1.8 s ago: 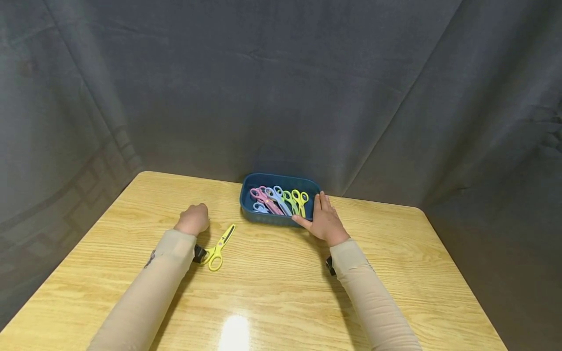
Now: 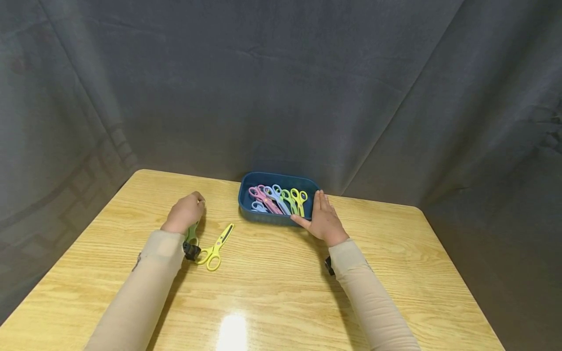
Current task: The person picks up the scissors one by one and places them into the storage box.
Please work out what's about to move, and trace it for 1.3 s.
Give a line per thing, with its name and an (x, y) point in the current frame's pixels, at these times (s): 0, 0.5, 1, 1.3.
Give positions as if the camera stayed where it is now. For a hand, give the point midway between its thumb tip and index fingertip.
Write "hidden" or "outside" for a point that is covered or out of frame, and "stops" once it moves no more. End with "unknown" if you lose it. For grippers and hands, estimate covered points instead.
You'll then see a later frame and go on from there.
light green scissors: (192, 231) (197, 225) (201, 211) (206, 203)
left hand: (202, 202) (199, 194) (196, 181) (194, 177)

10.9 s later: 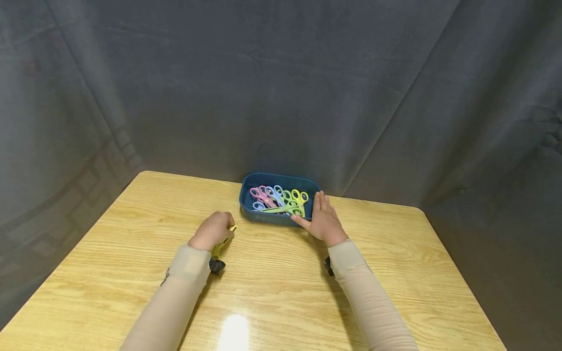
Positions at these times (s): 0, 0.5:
yellow scissors: (219, 247) (234, 230)

